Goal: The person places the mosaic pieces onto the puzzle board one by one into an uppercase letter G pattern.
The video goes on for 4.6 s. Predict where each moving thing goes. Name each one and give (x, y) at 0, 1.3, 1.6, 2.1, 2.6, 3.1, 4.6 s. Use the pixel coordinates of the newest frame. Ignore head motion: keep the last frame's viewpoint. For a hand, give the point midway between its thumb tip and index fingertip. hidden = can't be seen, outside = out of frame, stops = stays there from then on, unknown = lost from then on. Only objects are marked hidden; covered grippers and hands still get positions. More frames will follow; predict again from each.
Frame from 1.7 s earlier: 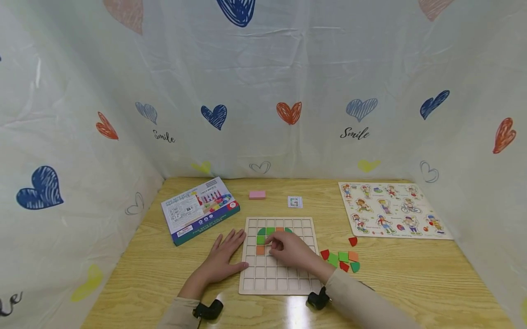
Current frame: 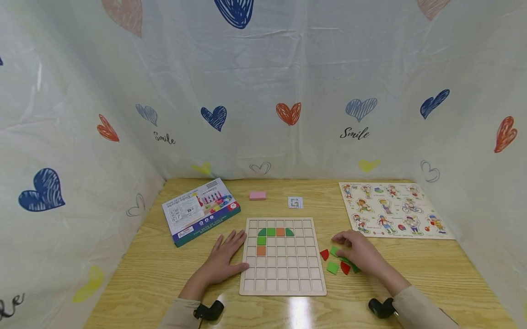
light green square tile: (334, 251) (335, 243) (329, 241) (301, 246) (272, 254) (260, 261) (260, 261)
right hand: (333, 249) (334, 244) (329, 240) (299, 245) (269, 255) (258, 262) (289, 252)

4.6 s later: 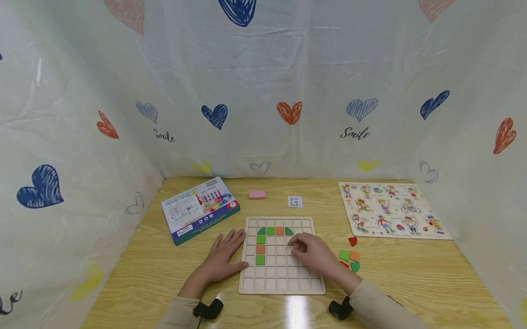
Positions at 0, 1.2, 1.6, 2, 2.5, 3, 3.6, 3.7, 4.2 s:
red quarter-circle tile: hidden (327, 253) (324, 250) (318, 246) (295, 251) (264, 267) (259, 270) stops
right hand: (288, 251) (323, 258) (323, 252) (318, 250) (293, 253) (262, 269) (256, 275) stops

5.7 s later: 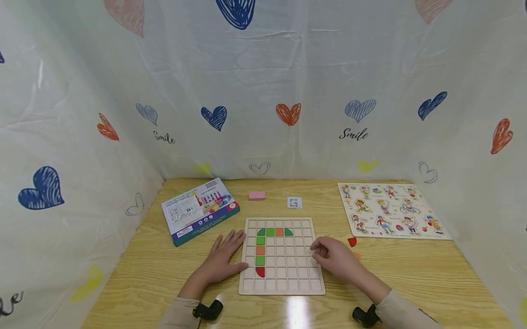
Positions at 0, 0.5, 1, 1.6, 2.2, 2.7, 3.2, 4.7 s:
light green square tile: (331, 268) (331, 268) (332, 264) (332, 259) (327, 252) (317, 252) (294, 261) (270, 272)
right hand: (311, 256) (326, 263) (327, 268) (327, 263) (326, 254) (314, 253) (292, 261) (268, 277)

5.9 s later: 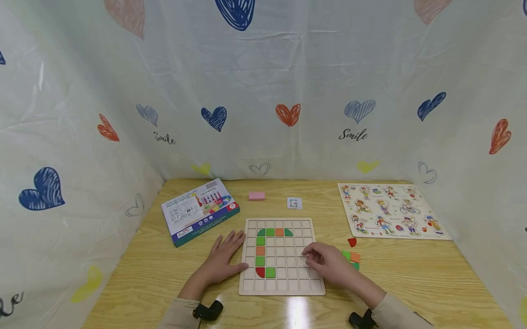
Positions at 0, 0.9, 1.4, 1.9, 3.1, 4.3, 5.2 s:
orange square tile: (355, 257) (355, 254) (356, 253) (356, 254) (316, 257) (281, 272) (280, 272)
right hand: (303, 261) (350, 258) (354, 256) (355, 257) (313, 259) (279, 277) (279, 275)

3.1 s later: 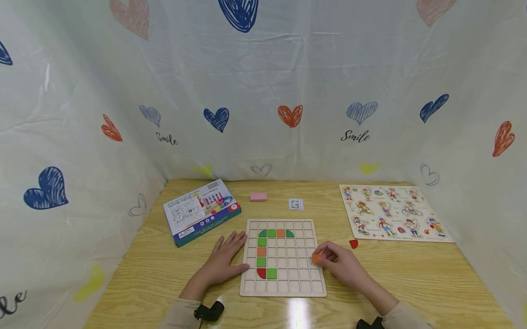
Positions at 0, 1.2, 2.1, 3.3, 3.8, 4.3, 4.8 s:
orange square tile: (317, 259) (282, 273) stops
right hand: (315, 260) (280, 278) (281, 276) (350, 263) (354, 272) (355, 271) (356, 267)

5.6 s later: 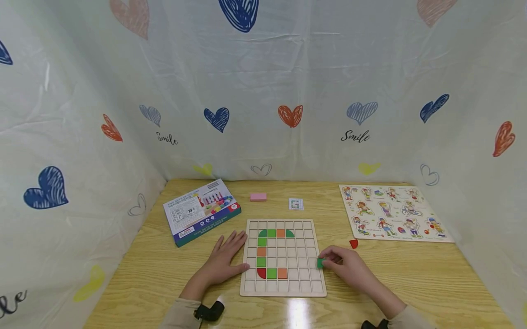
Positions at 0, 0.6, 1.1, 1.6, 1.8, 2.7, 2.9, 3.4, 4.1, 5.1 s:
dark green quarter-circle tile: (320, 263) (295, 272) stops
light green square tile: (346, 258) (346, 258) (346, 258) (346, 258) (346, 258) (346, 258) (346, 258) (346, 257) (333, 254) (292, 262)
right hand: (319, 263) (292, 272) (289, 277) (289, 276) (289, 276) (328, 262) (335, 261) (346, 262) (333, 255) (291, 262)

